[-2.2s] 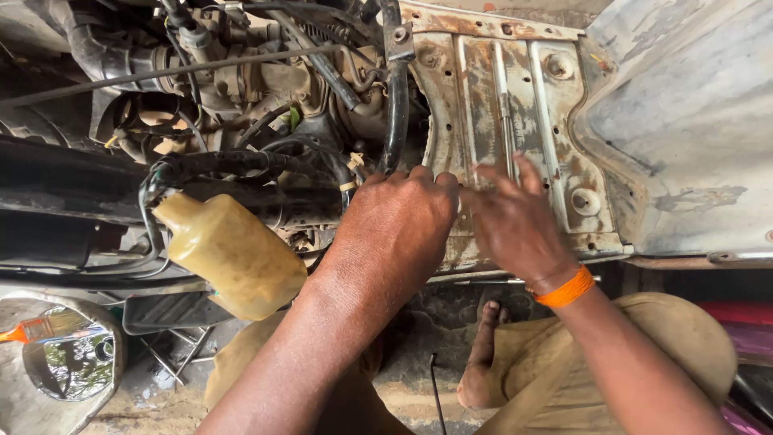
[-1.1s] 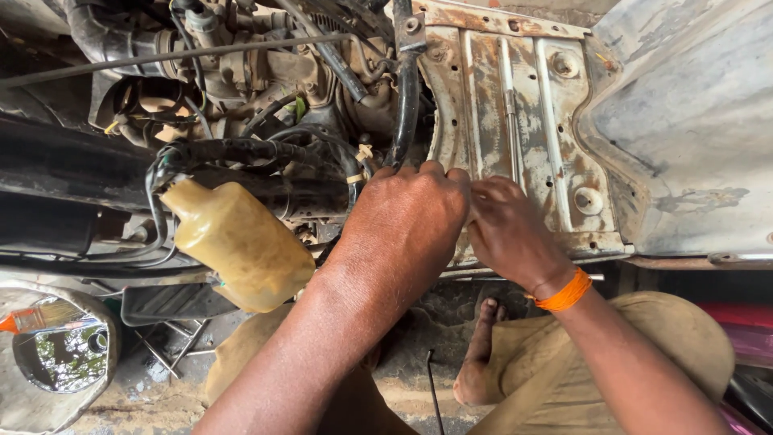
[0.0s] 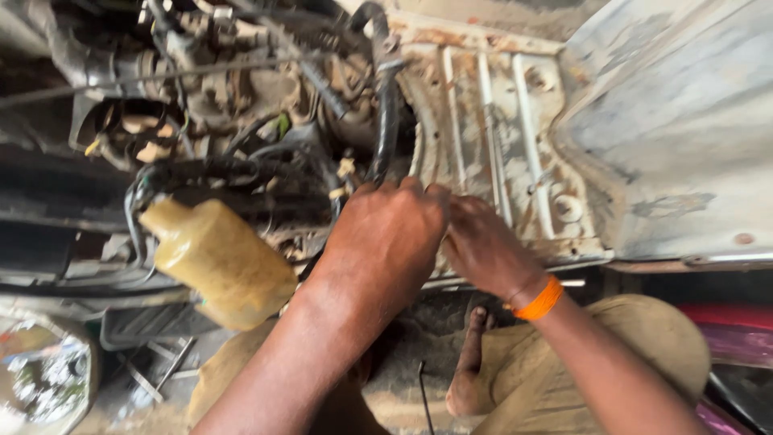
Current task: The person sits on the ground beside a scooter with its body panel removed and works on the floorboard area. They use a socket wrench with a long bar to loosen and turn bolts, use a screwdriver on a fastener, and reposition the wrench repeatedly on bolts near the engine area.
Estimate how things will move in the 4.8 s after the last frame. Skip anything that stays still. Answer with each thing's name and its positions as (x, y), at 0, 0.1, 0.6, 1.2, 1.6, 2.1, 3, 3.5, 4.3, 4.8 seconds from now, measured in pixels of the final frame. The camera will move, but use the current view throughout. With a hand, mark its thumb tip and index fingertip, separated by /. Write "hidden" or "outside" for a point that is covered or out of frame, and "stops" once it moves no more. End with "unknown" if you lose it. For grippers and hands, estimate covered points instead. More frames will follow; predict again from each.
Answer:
T-handle socket wrench with black grip: (498, 181) (498, 181) (498, 181) (498, 181) (498, 181) (498, 181) (709, 253) (610, 151) (576, 147) (546, 179)
left hand: (406, 234)/(419, 211) (412, 233)/(422, 212) (412, 234)/(421, 214) (410, 235)/(418, 213) (413, 231)/(421, 209) (416, 221)/(421, 210) (458, 155)/(470, 148) (479, 202)/(471, 196) (478, 190)/(466, 192) unknown
right hand: (442, 238)/(431, 209) (449, 234)/(438, 211) (458, 226)/(451, 216) (454, 233)/(445, 216) (460, 229)/(447, 199) (455, 233)/(446, 219) (680, 198)/(693, 183) (688, 121)/(712, 79) (662, 83)/(698, 43) (546, 83)/(597, 54)

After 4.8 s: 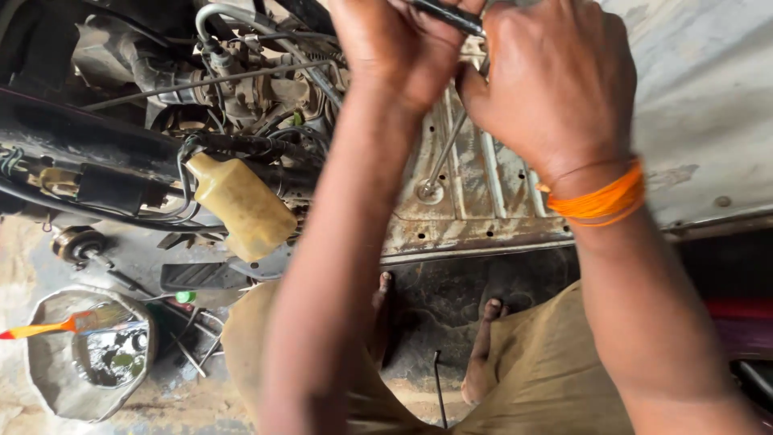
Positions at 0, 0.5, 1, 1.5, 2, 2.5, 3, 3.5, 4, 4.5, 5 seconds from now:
T-handle socket wrench with black grip: (459, 126) (464, 132) (524, 122) (464, 148) (497, 97) (513, 98) (493, 113) (515, 80) (482, 127) (513, 112) (462, 141)
right hand: (468, 64)/(498, 38) (557, 38)/(568, 24) (572, 87)/(551, 71) (431, 81)/(443, 89) (514, 63)/(499, 66) (610, 35)/(533, 77) (496, 48)/(471, 42) (520, 11)/(473, 54) outside/(527, 25) (616, 20)/(577, 25) (460, 52)/(441, 29)

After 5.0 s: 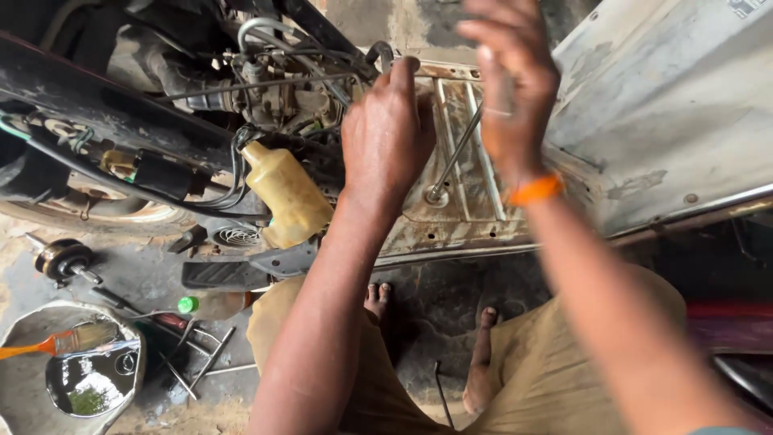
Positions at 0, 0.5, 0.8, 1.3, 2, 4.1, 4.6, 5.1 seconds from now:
T-handle socket wrench with black grip: (471, 127) (500, 92) (512, 98) (510, 87) (513, 94) hidden hidden (485, 134)
left hand: (422, 100)/(408, 65) (461, 149)/(467, 128) (481, 145)/(476, 135) (468, 144)/(470, 127) (463, 159)/(465, 152) unknown
right hand: (482, 43)/(467, 25) (543, 33)/(515, 38) (592, 66)/(529, 69) (519, 62)/(555, 25) (547, 48)/(513, 88) unknown

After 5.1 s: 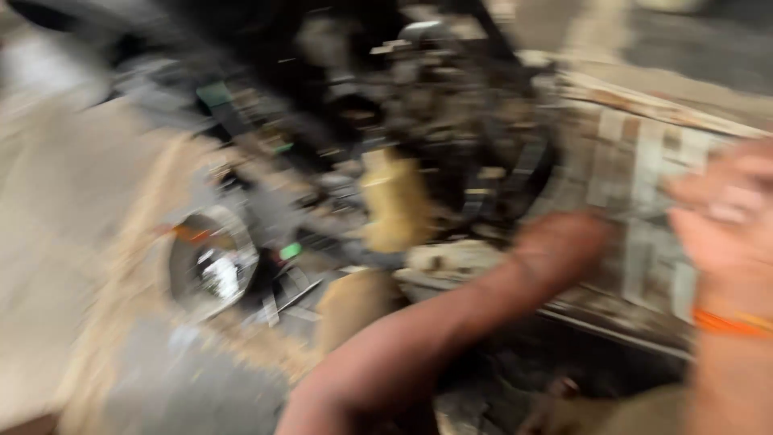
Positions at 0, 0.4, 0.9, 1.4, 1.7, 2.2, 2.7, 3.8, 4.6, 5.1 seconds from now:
T-handle socket wrench with black grip: (646, 214) (699, 178) (719, 171) (668, 194) (655, 210) (677, 202) (689, 183) (657, 220) (609, 194) (646, 166)
left hand: (591, 246)/(591, 246) (613, 237)/(589, 240) (593, 239)/(576, 237) (598, 241)/(569, 244) (599, 241)/(568, 247) (602, 245)/(568, 246) (603, 242)/(565, 243) (606, 241)/(581, 237) (554, 234)/(553, 227) (567, 239)/(572, 229)
right hand: outside outside (763, 177)/outside outside/(766, 135) (738, 171)/outside outside/(734, 192) outside outside/(746, 224) (754, 150)/(670, 153) outside/(772, 118)

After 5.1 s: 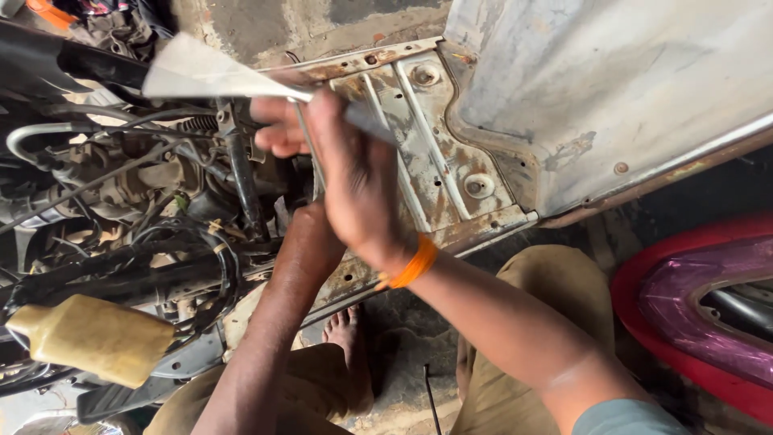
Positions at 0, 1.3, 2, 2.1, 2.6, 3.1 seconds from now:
T-handle socket wrench with black grip: (309, 143) (309, 142) (338, 179) (341, 180) (473, 115) (534, 132)
left hand: (352, 218)/(353, 206) (343, 231)/(336, 226) (345, 224)/(346, 219) (347, 221)/(348, 217) (350, 222)/(347, 220) (331, 226)/(331, 224)
right hand: (307, 116)/(282, 75) (317, 106)/(283, 159) (344, 96)/(326, 186) (341, 108)/(331, 172) (561, 81)/(577, 105) outside/(583, 46)

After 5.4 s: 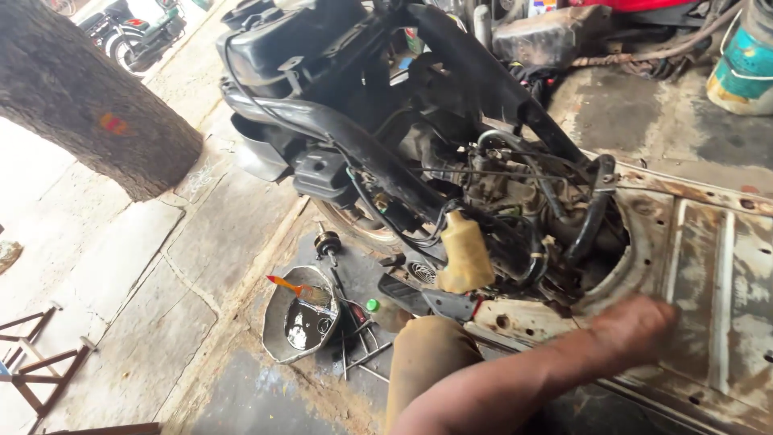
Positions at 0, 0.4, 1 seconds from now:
left hand: (653, 328)/(648, 324) (685, 384)/(687, 367) (637, 348)/(642, 335)

